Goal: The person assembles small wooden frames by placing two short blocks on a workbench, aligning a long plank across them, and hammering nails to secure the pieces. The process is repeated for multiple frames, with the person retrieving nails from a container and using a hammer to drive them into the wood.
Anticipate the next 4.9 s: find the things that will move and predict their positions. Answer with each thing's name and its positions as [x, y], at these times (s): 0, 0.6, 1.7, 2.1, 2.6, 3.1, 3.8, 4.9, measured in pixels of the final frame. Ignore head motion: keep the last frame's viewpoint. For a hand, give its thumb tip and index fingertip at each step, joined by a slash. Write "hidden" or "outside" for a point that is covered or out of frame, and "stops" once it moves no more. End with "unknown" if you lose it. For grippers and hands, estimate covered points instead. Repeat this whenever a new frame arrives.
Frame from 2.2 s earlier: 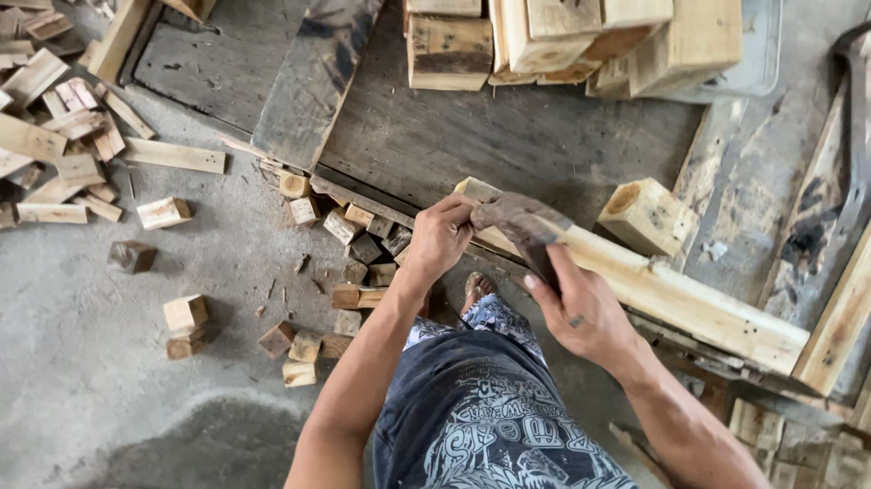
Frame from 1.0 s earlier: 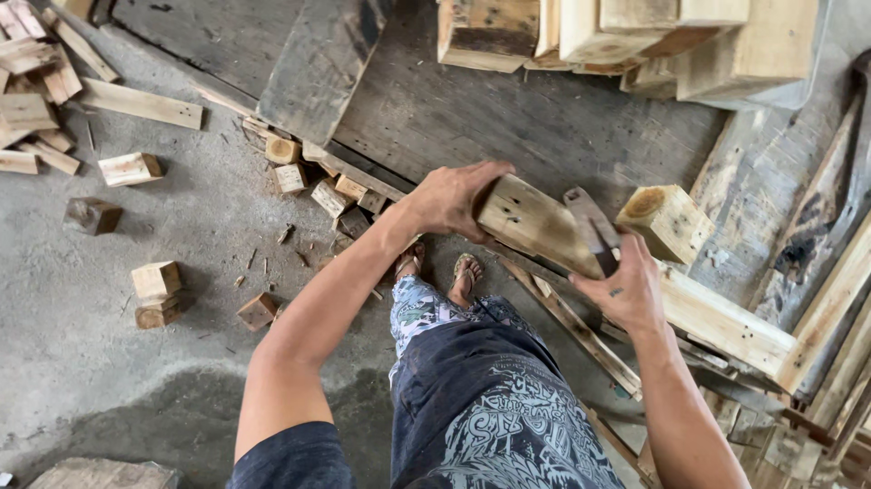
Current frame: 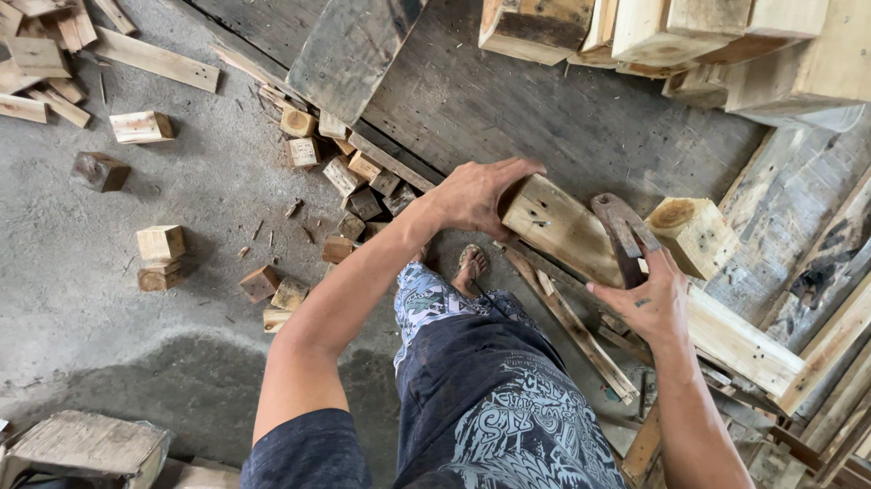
claw hammer: [629, 250] [626, 250] [632, 251] [624, 255] [621, 256] [620, 257] [624, 255] [591, 264]
left hand: [505, 244]/[542, 167] [503, 244]/[542, 166] [493, 243]/[531, 170] [493, 244]/[531, 167] [489, 245]/[529, 169] [489, 247]/[528, 170] [505, 246]/[500, 176] [509, 216]/[497, 190]
right hand: [592, 286]/[631, 237] [591, 289]/[627, 242] [596, 289]/[631, 247] [592, 294]/[625, 250] [590, 293]/[623, 241] [590, 294]/[622, 250] [589, 289]/[622, 248] [578, 292]/[597, 289]

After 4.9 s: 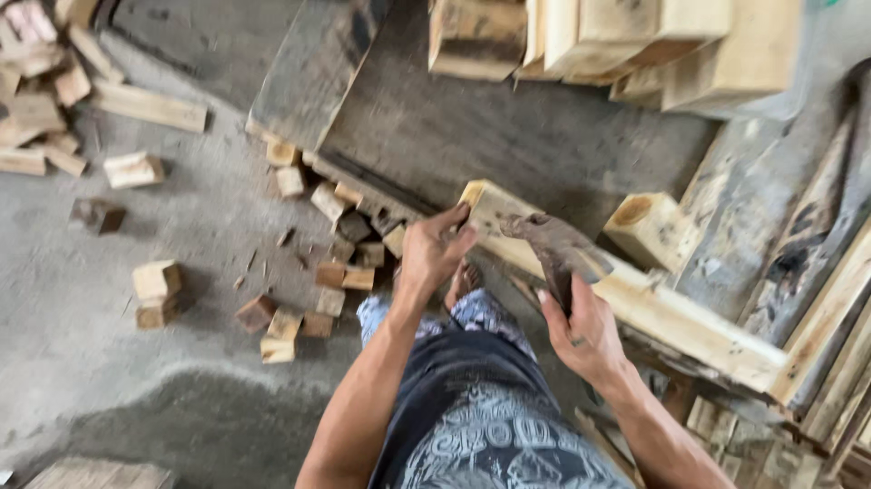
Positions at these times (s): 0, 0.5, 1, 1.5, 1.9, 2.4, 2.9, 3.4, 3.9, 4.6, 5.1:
claw hammer: [558, 266] [565, 267] [576, 260] [684, 268] [561, 253] [606, 233] [601, 228] [567, 162] [590, 161] [598, 327] [589, 328]
short pale wooden block: [474, 194] [471, 193] [469, 196] [471, 194] [475, 199] [518, 206] [534, 208] stops
small bunch of nails: hidden hidden hidden hidden hidden hidden hidden hidden hidden [440, 350] [441, 246]
left hand: [474, 226]/[463, 202] [478, 223]/[466, 202] [475, 220]/[469, 201] [473, 218]/[468, 205] [468, 215]/[463, 199] [460, 218]/[453, 204] [483, 194]/[457, 168] [489, 190]/[466, 169] [485, 190]/[461, 166] [453, 356]/[454, 340] [433, 235]/[438, 233]
right hand: [547, 294]/[566, 290] [551, 289]/[567, 279] [562, 298]/[579, 292] [593, 300]/[603, 303] [547, 289]/[562, 278] [591, 261]/[617, 247] [589, 254]/[604, 242] [579, 194]/[568, 165] [589, 192]/[585, 167] [582, 347]/[596, 306] [579, 350]/[580, 320]

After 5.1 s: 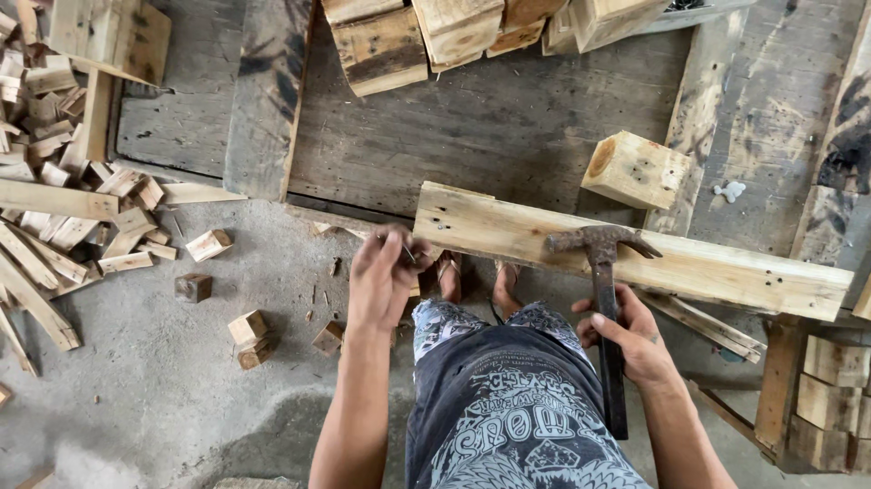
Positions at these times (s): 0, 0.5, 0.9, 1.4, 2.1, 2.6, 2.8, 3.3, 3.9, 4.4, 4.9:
claw hammer: [604, 289] [607, 290] [672, 243] [607, 221] [665, 274] [651, 289] [560, 209] [643, 207] [693, 379] [519, 229] [855, 249]
long pale wooden plank: [631, 254] [631, 254] [631, 254] [631, 254] [613, 245] [618, 244] [620, 247] [617, 241] [610, 240] [613, 239] [606, 238]
small bunch of nails: [407, 250] [443, 210] [452, 214] [450, 217] hidden hidden hidden hidden hidden hidden hidden
left hand: [395, 241]/[402, 238] [459, 195]/[454, 189] [462, 200]/[460, 192] [462, 205]/[462, 195] [446, 185]/[442, 171] [451, 183]/[449, 170] [449, 176]/[442, 155] [452, 183]/[444, 160] [451, 182]/[445, 162] [448, 182]/[441, 161] [402, 171]/[398, 165]
right hand: [595, 316]/[595, 283] [600, 323]/[585, 307] [619, 307]/[629, 285] [559, 266]/[575, 239] [577, 290]/[585, 286] [558, 276]/[574, 245] [557, 271]/[574, 256] [592, 287]/[604, 275] [553, 289]/[554, 285] [529, 270]/[543, 261] [743, 271]/[752, 277]

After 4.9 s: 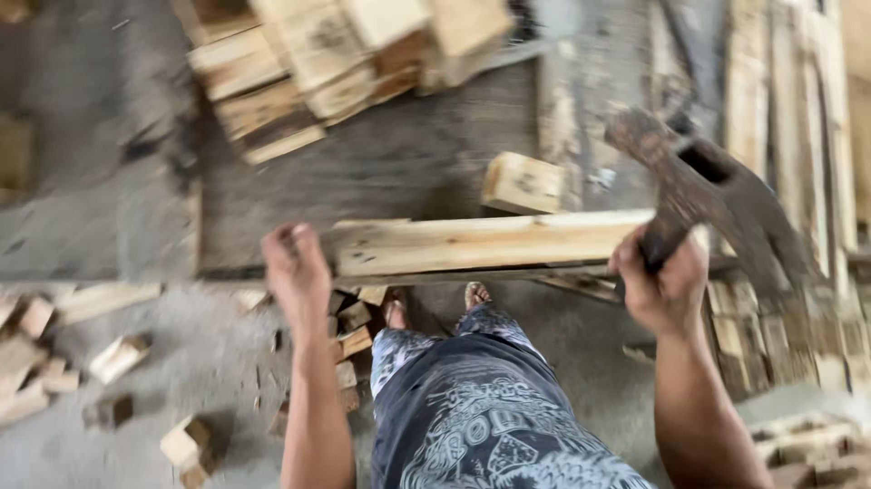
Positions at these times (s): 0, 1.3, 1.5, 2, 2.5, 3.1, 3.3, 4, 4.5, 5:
claw hammer: [687, 204] [586, 200] [590, 199] [621, 208] [648, 281] [634, 339] [575, 356] [549, 339] [566, 340] [605, 300]
long pale wooden plank: [510, 242] [516, 253] [513, 253] [513, 256] [525, 255] stops
short wooden block with round end grain: [524, 185] [499, 230] [498, 229] hidden hidden hidden hidden hidden hidden hidden
short pale wooden block: [373, 224] [336, 234] [338, 234] [362, 235] [370, 236] stops
left hand: [312, 224]/[307, 219] [506, 224]/[458, 239] [514, 250]/[474, 236] [451, 220]/[446, 206] [499, 215]/[503, 197] [513, 240]/[516, 235] [513, 238]/[521, 234] [510, 238]/[524, 235] [510, 238]/[522, 233] [519, 233]/[525, 227]
right hand: [620, 242]/[629, 245] [599, 233]/[615, 221] [602, 233]/[617, 222] [626, 240]/[638, 220] [640, 309]/[649, 296] [629, 371]/[629, 353] [592, 372]/[589, 354] [567, 355]/[576, 335] [589, 356]/[593, 337] [606, 328]/[615, 312]

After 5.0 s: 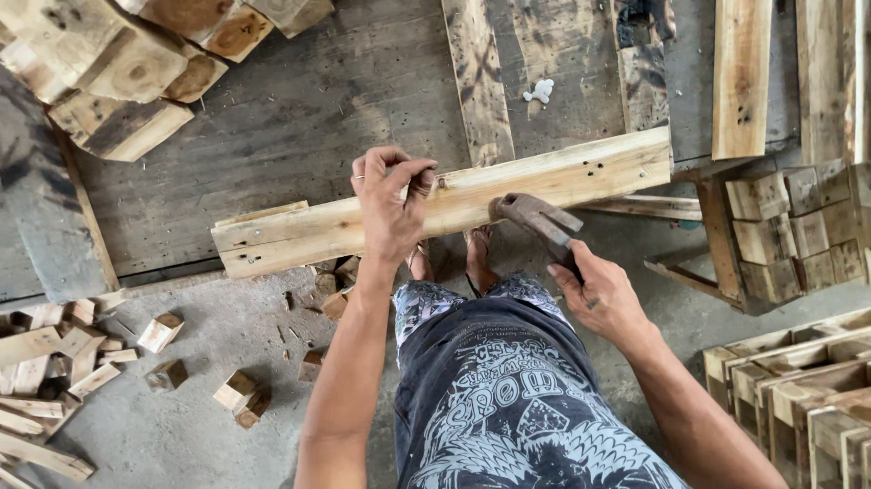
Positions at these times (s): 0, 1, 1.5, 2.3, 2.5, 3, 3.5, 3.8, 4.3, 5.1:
claw hammer: [553, 236] [533, 220] [534, 218] [530, 229] [577, 231] [610, 245] [597, 212] [526, 230] [517, 242] [535, 257]
small bunch of nails: [419, 186] [422, 212] [442, 208] [430, 207] hidden hidden hidden hidden hidden hidden
left hand: [435, 178]/[438, 170] [415, 215]/[420, 200] [454, 209]/[455, 200] [447, 215]/[448, 191] [398, 242]/[389, 162] [408, 237]/[396, 169] [417, 237]/[407, 170] [421, 220]/[409, 162] [426, 216]/[418, 173] [431, 235]/[422, 181]
right hand: [554, 267]/[566, 247] [537, 261]/[552, 253] [534, 261]/[549, 265] [532, 282]/[542, 262] [562, 284]/[571, 264] [592, 297]/[601, 270] [591, 280]/[600, 261] [528, 258]/[544, 248] [525, 283]/[537, 266] [525, 279]/[535, 274]

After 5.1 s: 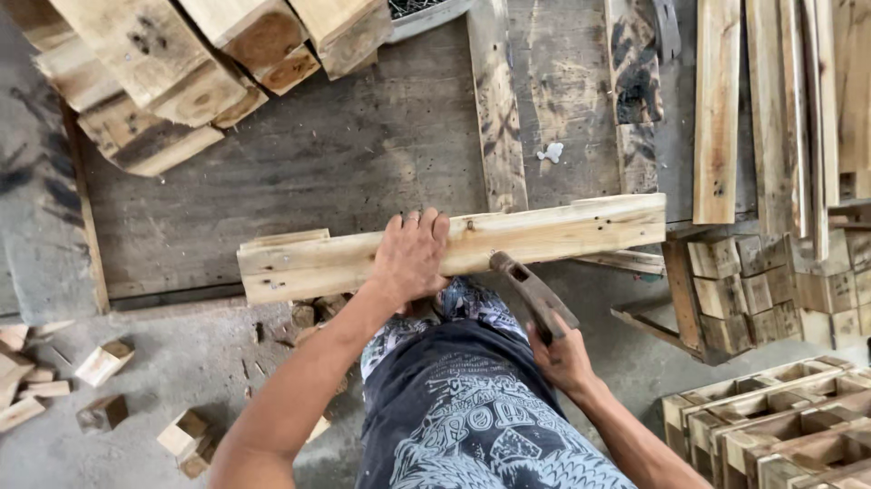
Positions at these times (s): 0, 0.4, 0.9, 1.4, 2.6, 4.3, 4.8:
claw hammer: [539, 302] [559, 279] hidden hidden [596, 264] [581, 259] [518, 251]
few dark nails: hidden hidden outside [456, 95] [447, 221] hidden hidden
left hand: [442, 275]/[439, 223] [478, 177]/[475, 129] outside [456, 76]/[463, 47] [457, 221]/[456, 214] [406, 206]/[397, 219] [415, 202]/[406, 210]
right hand: [529, 322]/[538, 318] [551, 311]/[558, 304] unknown

